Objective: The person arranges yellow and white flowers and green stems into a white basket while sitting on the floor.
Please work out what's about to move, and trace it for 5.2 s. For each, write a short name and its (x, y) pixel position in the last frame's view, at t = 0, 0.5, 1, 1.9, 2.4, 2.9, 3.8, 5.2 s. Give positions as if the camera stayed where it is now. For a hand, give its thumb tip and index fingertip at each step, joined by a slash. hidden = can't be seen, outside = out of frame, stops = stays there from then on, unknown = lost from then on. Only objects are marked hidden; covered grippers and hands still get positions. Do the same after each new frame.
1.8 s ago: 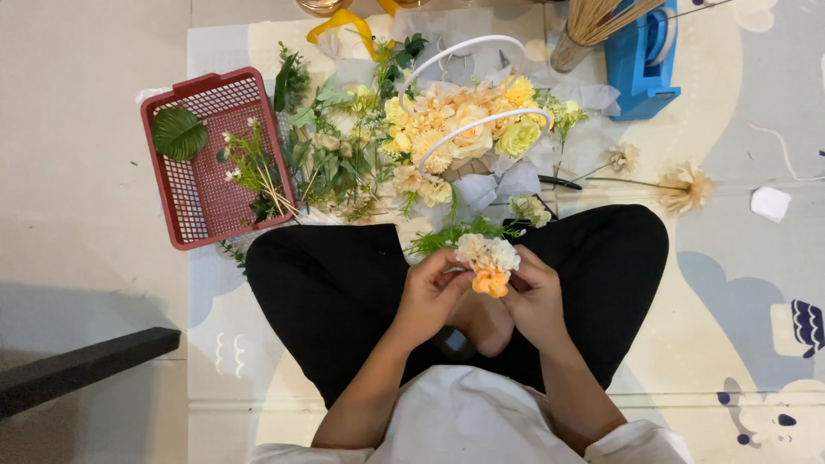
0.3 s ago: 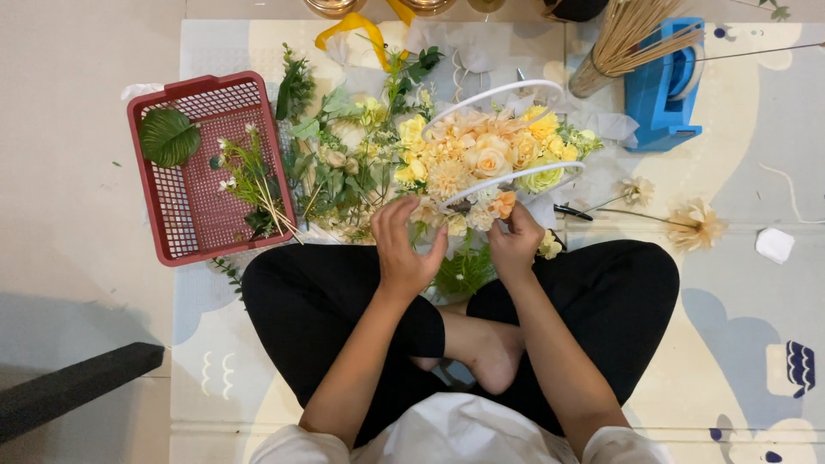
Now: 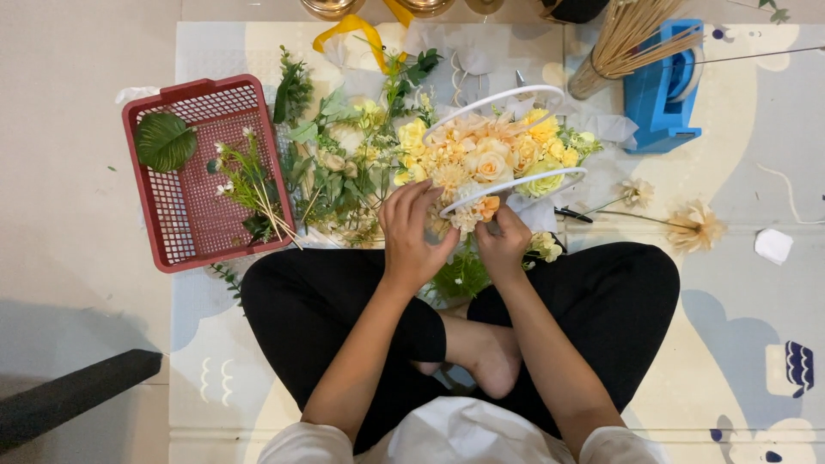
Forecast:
peach and white flower cluster: (474, 211) (469, 213) (476, 202) (470, 202) (476, 196) (477, 192) (475, 196) (471, 197)
left hand: (451, 225)/(441, 191) (478, 234)/(462, 212) (475, 220)/(472, 195) (459, 216)/(471, 196) (453, 213)/(472, 191) (456, 213)/(473, 191) (458, 222)/(478, 191) (463, 217)/(460, 209)
right hand: (481, 210)/(485, 213) (474, 218)/(484, 211) (465, 212)/(479, 205) (466, 210)/(471, 208) (476, 202)/(477, 198) (476, 203)/(479, 204) (466, 210)/(473, 209) (466, 206)/(472, 216)

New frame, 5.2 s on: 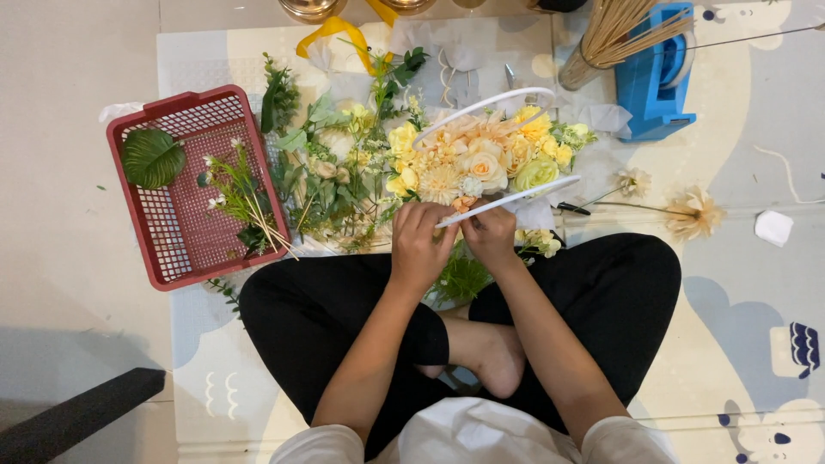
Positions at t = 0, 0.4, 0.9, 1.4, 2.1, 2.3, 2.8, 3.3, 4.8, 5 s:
peach and white flower cluster: (464, 198) (464, 198) (464, 198) (460, 197) (463, 198) (463, 198) (462, 199) (459, 200) (451, 216) (451, 216)
left hand: (457, 220)/(453, 213) (450, 220)/(450, 213) (452, 221)/(451, 211) (461, 218)/(448, 200) (452, 216)/(453, 203) (453, 212)/(454, 202) (455, 215)/(453, 203) (467, 218)/(449, 194) (413, 243)/(413, 234) (327, 226)/(328, 219)
right hand: (460, 207)/(467, 217) (458, 207)/(465, 216) (462, 209)/(466, 209) (465, 210)/(464, 212) (465, 213)/(467, 215) (464, 216)/(466, 217) (462, 214)/(463, 215) (463, 212)/(467, 214) (469, 234)/(463, 228) (485, 247)/(485, 232)

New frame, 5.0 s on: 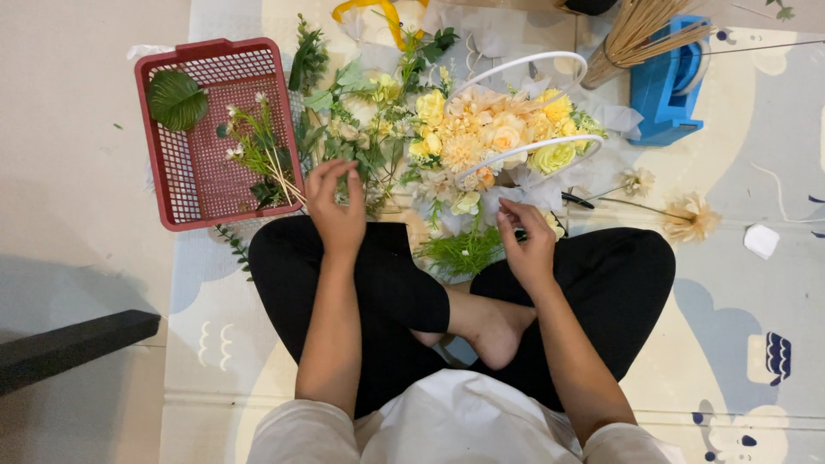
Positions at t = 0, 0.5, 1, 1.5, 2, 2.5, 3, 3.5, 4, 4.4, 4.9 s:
cream rose sprig: (346, 130) (346, 130) (345, 132) (356, 138) (357, 156) (501, 267) (608, 255) (483, 278) (455, 237) hidden hidden
left hand: (352, 175)/(355, 168) (341, 170)/(339, 156) (344, 160)/(342, 153) (338, 155)/(338, 150) (376, 172)/(366, 160) (494, 258)/(486, 250) (491, 227)/(484, 213) (470, 182)/(468, 169) (468, 178)/(466, 166) (466, 193)/(465, 178) (466, 190)/(466, 181)
right hand: (500, 214)/(502, 199) (478, 234)/(493, 209) (452, 234)/(439, 228) (480, 248)/(478, 240) (484, 249)/(478, 241) (473, 270)/(481, 258) (544, 238)/(553, 245) (505, 244)/(505, 248) (499, 187)/(498, 184) (484, 183)/(482, 180) (485, 181)/(483, 173)

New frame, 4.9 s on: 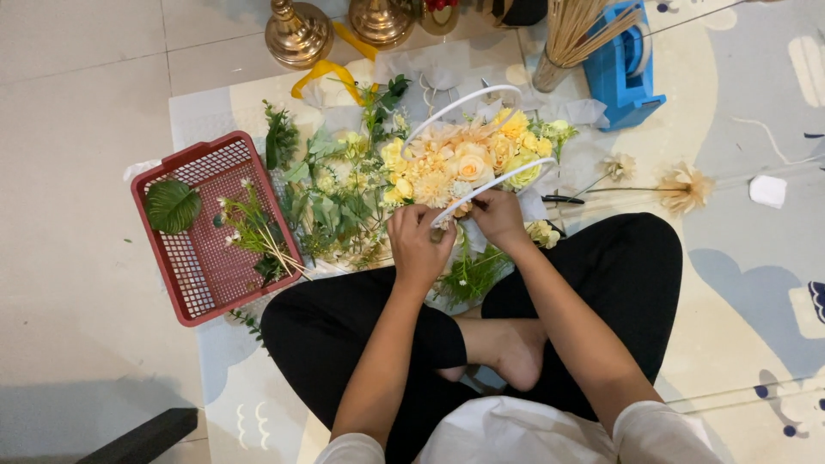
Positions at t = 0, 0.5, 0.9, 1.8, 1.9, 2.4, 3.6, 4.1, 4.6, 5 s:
left hand: (445, 225)/(442, 217) (446, 223)/(441, 222) (446, 221)/(437, 224) (447, 225)/(434, 222) (449, 225)/(435, 220) (448, 224)/(439, 213) (447, 225)/(436, 214) (451, 222)/(430, 208) (456, 224)/(439, 223) (331, 216)/(324, 210)
right hand: (466, 207)/(463, 200) (466, 209)/(461, 200) (459, 212)/(468, 216) (453, 212)/(466, 217) (453, 212)/(463, 214) (454, 212)/(462, 208) (461, 210)/(467, 204) (469, 216)/(471, 206) (505, 249)/(501, 241) (527, 259)/(522, 252)

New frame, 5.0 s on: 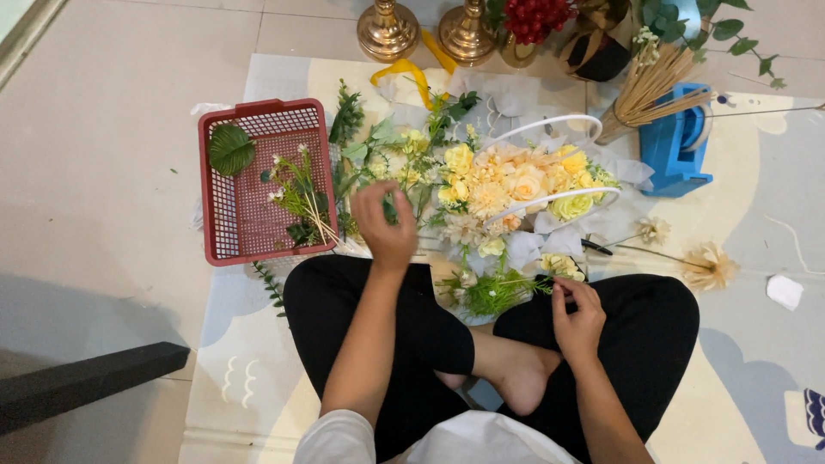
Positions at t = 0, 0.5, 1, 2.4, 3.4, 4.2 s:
pale yellow carnation stem: hidden (395, 160) (376, 164) (379, 190) (409, 228) (493, 268)
left hand: (400, 192)/(396, 184) (417, 183)/(405, 172) (383, 179)/(377, 184) (382, 204)/(388, 201) (399, 238)/(395, 211) (507, 286)/(461, 269)
right hand: (559, 285)/(556, 278) (536, 284)/(533, 277) (534, 281)/(531, 274) (536, 287)/(534, 278) (532, 296)/(524, 294) (527, 309)/(519, 301)

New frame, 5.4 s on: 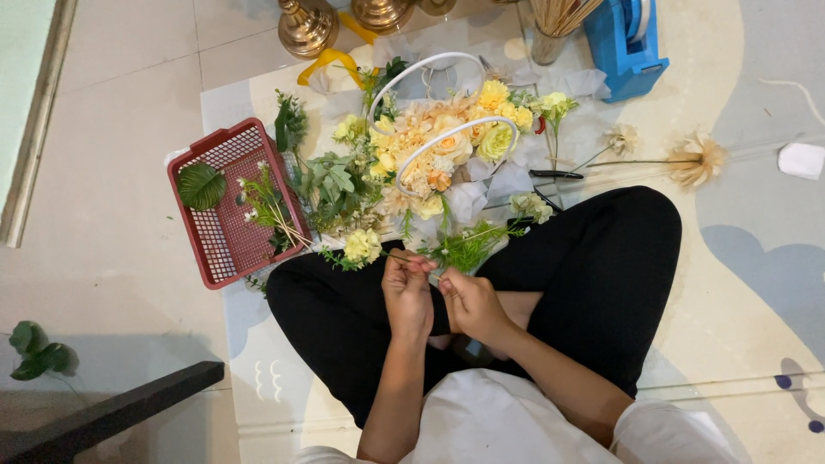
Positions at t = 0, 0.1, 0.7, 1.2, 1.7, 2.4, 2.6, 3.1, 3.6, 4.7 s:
pale yellow carnation stem: (362, 246) (361, 247) (318, 231) (343, 231) (437, 246) (602, 199) (597, 186) (604, 181) (611, 188) (528, 165)
left hand: (410, 257)/(416, 263) (409, 258)/(413, 264) (375, 245)/(380, 242) (402, 238)/(406, 232) (432, 243)/(438, 242) (518, 201)/(502, 175) (524, 195)/(507, 165) (545, 197)/(522, 162) (551, 172)/(514, 154) (535, 209)/(513, 169)
right hand: (451, 285)/(442, 293) (449, 287)/(441, 295) (483, 232)/(482, 236) (497, 209)/(493, 209) (481, 219)/(475, 212) (565, 187)/(569, 186) (559, 174)/(564, 176) (571, 170)/(574, 172) (575, 174)/(580, 176) (519, 175)/(524, 162)

